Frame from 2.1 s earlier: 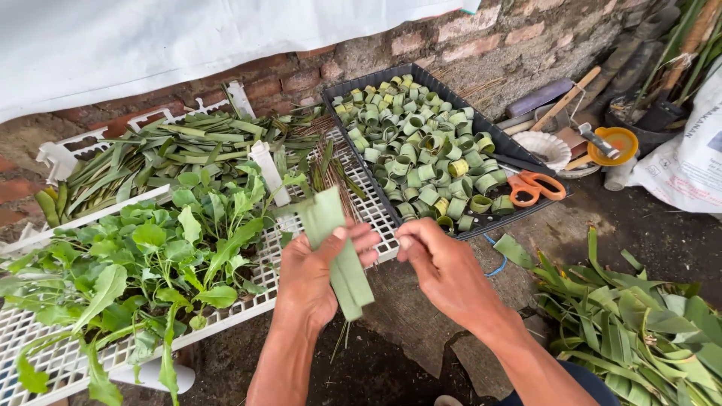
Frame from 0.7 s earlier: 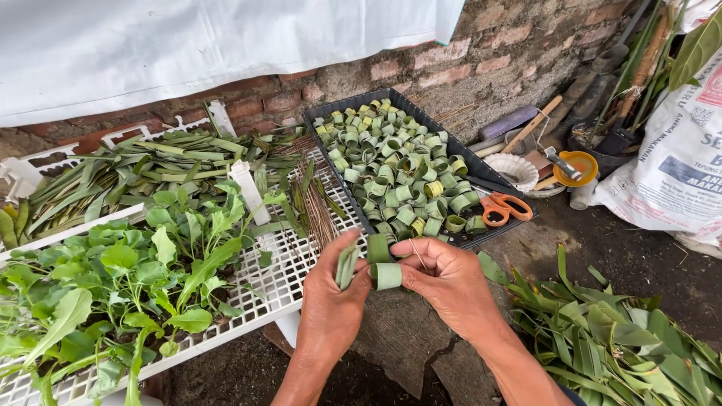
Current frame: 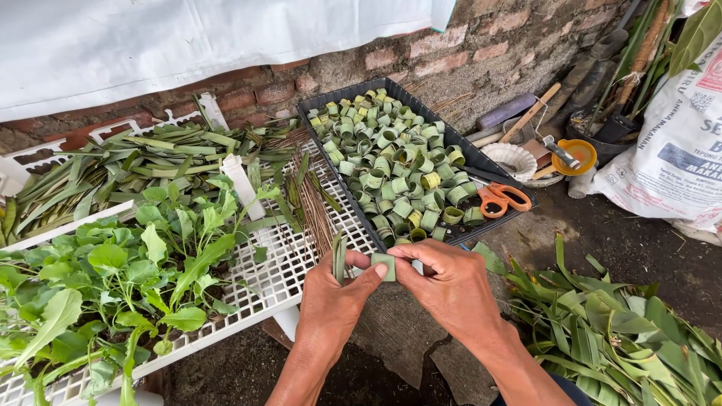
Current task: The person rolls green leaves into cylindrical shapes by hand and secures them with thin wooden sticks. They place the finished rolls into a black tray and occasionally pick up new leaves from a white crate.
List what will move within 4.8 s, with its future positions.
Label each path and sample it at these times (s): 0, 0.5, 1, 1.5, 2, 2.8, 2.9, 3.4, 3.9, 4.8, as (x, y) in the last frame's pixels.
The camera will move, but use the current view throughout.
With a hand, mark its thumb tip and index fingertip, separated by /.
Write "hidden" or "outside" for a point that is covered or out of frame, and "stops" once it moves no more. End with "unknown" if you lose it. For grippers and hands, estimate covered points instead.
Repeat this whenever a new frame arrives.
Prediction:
green leaf strip: (384, 267) (377, 263) (369, 257) (380, 251) (378, 254) (389, 266) (390, 266) (387, 261) (380, 247) (411, 252)
green leaf strip: (340, 259) (330, 263) (323, 258) (356, 271) (330, 263) (343, 269) (345, 269) (347, 267) (337, 254) (401, 294)
thin wooden stick: (409, 257) (399, 260) (387, 263) (421, 281) (459, 302) (473, 263) (474, 265) (481, 275) (447, 302) (391, 347)
left hand: (385, 265)/(370, 273) (377, 263)/(369, 267) (368, 257)/(368, 245) (381, 264)/(373, 249) (373, 269)/(374, 254) (380, 272)/(389, 264) (379, 274)/(387, 263) (386, 275)/(385, 264) (377, 263)/(380, 248) (410, 269)/(405, 257)
right hand: (396, 267)/(392, 249) (397, 263)/(384, 232) (394, 278)/(380, 253) (392, 275)/(384, 260) (389, 276)/(385, 270) (408, 271)/(395, 258) (411, 272)/(396, 258) (403, 272)/(398, 268) (400, 261)/(392, 253) (421, 255)/(414, 262)

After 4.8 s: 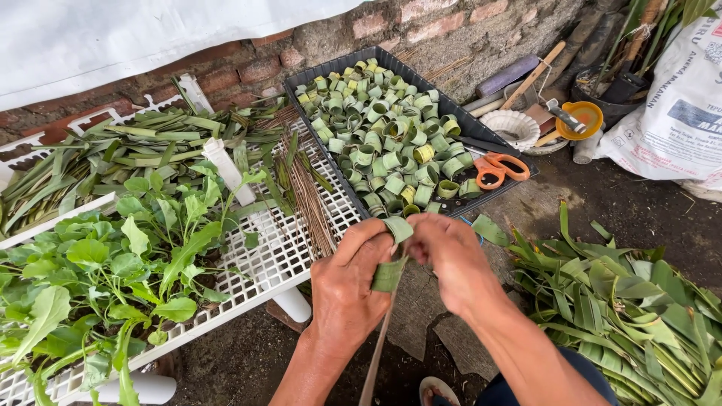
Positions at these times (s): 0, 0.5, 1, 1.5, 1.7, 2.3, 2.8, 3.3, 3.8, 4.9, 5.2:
green leaf strip: hidden hidden (364, 234) (394, 268) (383, 269) (380, 277) (386, 245) (383, 246) (384, 252) (377, 248) (362, 232)
green leaf strip: hidden hidden hidden (372, 253) (365, 251) (360, 259) (352, 246) (345, 234) hidden hidden hidden
green leaf strip: (387, 275) (376, 178) (337, 225) (356, 260) (348, 258) (341, 262) (327, 241) (331, 244) (337, 241) (323, 247) (308, 238)
thin wooden stick: (384, 327) (453, 293) (461, 211) (424, 250) (419, 254) hidden hidden hidden hidden hidden hidden
left hand: (395, 248)/(389, 236) (396, 193)/(381, 153) (366, 221)/(369, 198) (399, 247)/(408, 241) (391, 248)/(407, 244) (388, 256)/(385, 256) (368, 238)/(369, 223) (367, 239)/(383, 234) (385, 247)/(368, 251) (374, 248)/(363, 251) (357, 232)/(359, 231)
right hand: (411, 232)/(404, 239) (496, 174)/(490, 169) (428, 212)/(440, 186) (409, 229)/(399, 213) (403, 232)/(394, 214) (402, 222)/(393, 212) (394, 243)/(381, 234) (386, 242)/(389, 217) (395, 244)/(388, 236) (395, 235)/(384, 247) (398, 235)/(379, 216)

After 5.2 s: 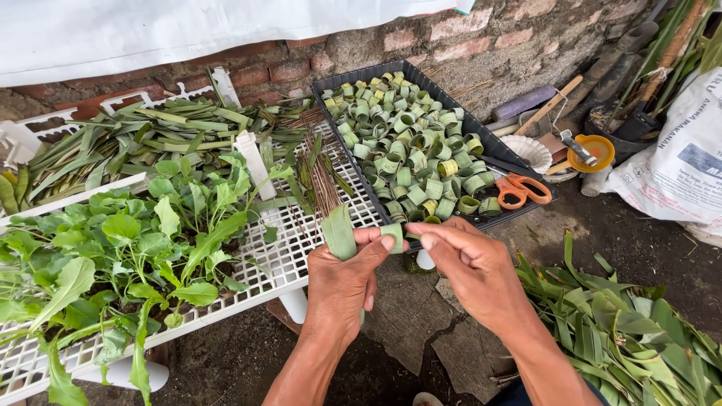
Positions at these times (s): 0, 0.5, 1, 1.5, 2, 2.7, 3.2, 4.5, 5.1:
green leaf strip: (393, 237) (393, 233) (397, 234) (407, 250) (406, 252) (409, 239) (403, 224) hidden hidden
green leaf strip: (340, 237) (353, 242) (359, 243) (360, 252) (362, 252) (389, 260) (400, 249) (406, 191) (377, 238)
thin wooden stick: hidden (414, 251) (475, 288) (491, 260) hidden hidden hidden (486, 268) (483, 224)
left hand: (388, 237)/(388, 236) (390, 241)/(390, 235) (395, 248)/(400, 243) (395, 259)/(405, 249) (396, 258)/(406, 252) (402, 253)/(410, 261) (408, 257)/(405, 235) (437, 199)/(428, 170) (406, 232)/(410, 220)
right hand: (428, 244)/(410, 224) (412, 258)/(401, 238) (409, 257)/(404, 241) (425, 255)/(413, 249) (424, 259)/(409, 246) (419, 257)/(413, 254) (418, 245)/(412, 233) (548, 189)/(540, 181) (458, 218)/(460, 198)

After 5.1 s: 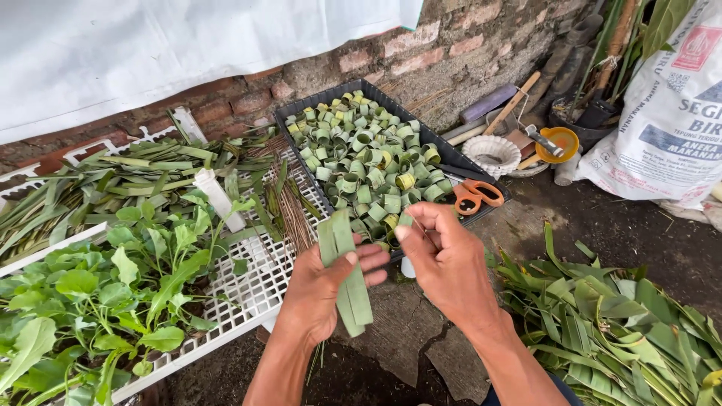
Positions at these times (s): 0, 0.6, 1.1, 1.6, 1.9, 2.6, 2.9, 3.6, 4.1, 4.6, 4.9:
green leaf strip: (352, 268) (346, 306) (382, 263) (361, 271) (359, 269) (362, 267) (363, 274) (341, 257) (344, 253) (342, 251) (338, 257)
green leaf strip: (333, 262) (330, 268) (340, 278) (313, 262) (312, 263) (321, 268) (320, 269) (295, 261) (303, 262) (312, 268) (296, 267)
thin wooden stick: (430, 237) hidden hidden hidden hidden hidden hidden (365, 265) (423, 293) (422, 304) (419, 303)
left hand: (359, 253)/(365, 239) (363, 261)/(383, 280) (378, 283)/(384, 298) (347, 257)/(352, 256) (344, 256)/(355, 261) (362, 269)/(359, 278) (364, 277)/(363, 283) (339, 255)/(340, 265) (341, 256)/(345, 259) (338, 258)/(345, 262) (335, 267)/(338, 264)
right hand: (404, 234)/(407, 213) (374, 257)/(365, 240) (399, 242)/(392, 222) (368, 270)/(354, 257) (370, 267)/(367, 256) (372, 265)/(370, 261) (370, 272)/(374, 275) (371, 271)/(358, 257) (362, 277)/(354, 255) (349, 273)/(342, 260) (347, 279)/(341, 267)

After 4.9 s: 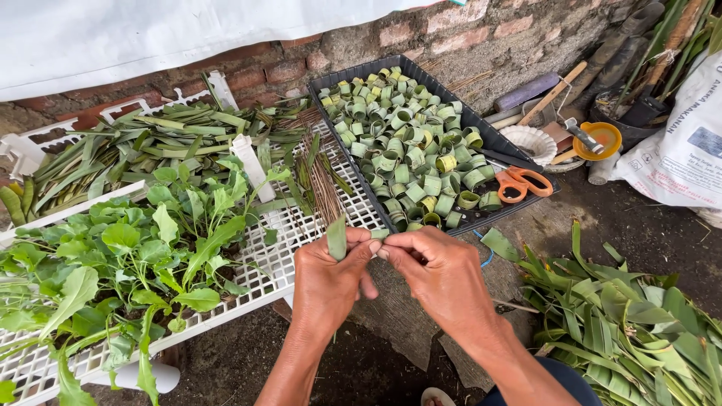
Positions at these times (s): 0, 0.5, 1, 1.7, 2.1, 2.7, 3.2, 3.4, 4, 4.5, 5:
green leaf strip: (380, 235) (385, 251) (395, 252) (399, 240) (395, 220) (417, 231) hidden hidden hidden hidden hidden
green leaf strip: (337, 241) (337, 255) (348, 257) (379, 264) (361, 237) (410, 262) (397, 212) (402, 194) (385, 277) (389, 287) (408, 237)
thin wooden stick: (463, 289) (473, 261) (480, 257) (480, 273) (434, 302) (374, 339) (473, 221) (502, 218) hidden hidden hidden
left hand: (377, 245)/(380, 242) (383, 253)/(386, 251) (385, 258)/(389, 252) (387, 255)/(403, 257) (390, 230)/(391, 226) (378, 266)/(409, 238) (414, 208)/(421, 199) (422, 202)/(416, 173) (410, 243)/(406, 225) (414, 258)/(423, 244) (392, 251)/(406, 258)
right hand: (387, 258)/(382, 245) (405, 266)/(391, 250) (412, 260)/(396, 253) (405, 255)/(401, 252) (409, 240)/(404, 226) (420, 247)/(420, 250) (536, 191)/(528, 191) (575, 183)/(574, 175) (446, 224)/(461, 193) (411, 242)/(412, 228) (422, 234)/(416, 215)

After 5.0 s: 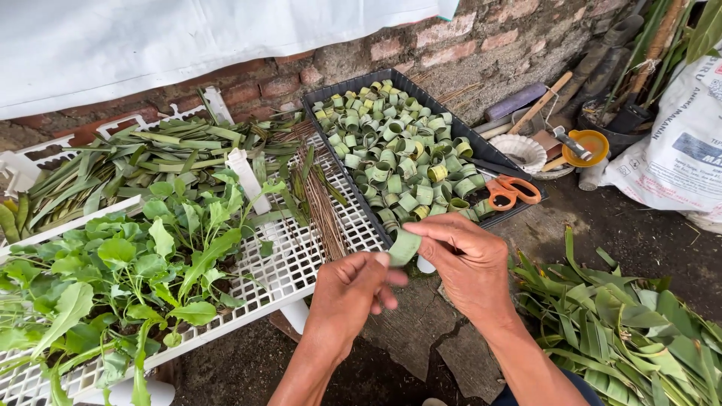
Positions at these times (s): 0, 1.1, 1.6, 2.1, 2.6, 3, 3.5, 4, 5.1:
green leaf strip: (403, 247) (390, 261) (389, 262) (387, 264) (370, 245) (372, 243) (378, 241) (380, 245) (386, 261)
thin wooden stick: hidden hidden hidden hidden (398, 253) (402, 260) (455, 288) (454, 292) (468, 263)
left hand: (387, 261)/(401, 267) (380, 247)/(389, 250) (390, 260)/(384, 267) (387, 257)/(385, 264) (371, 248)/(372, 242) (372, 249)/(375, 241) (373, 254)/(379, 243) (372, 260)/(381, 246) (378, 268)/(384, 265)
right hand: (416, 243)/(409, 225) (401, 258)/(397, 247) (399, 256)/(400, 256) (402, 254)/(389, 254) (399, 262)/(385, 242) (394, 268)/(381, 246) (387, 262)/(379, 248) (385, 263)/(377, 251) (405, 268)/(390, 255)

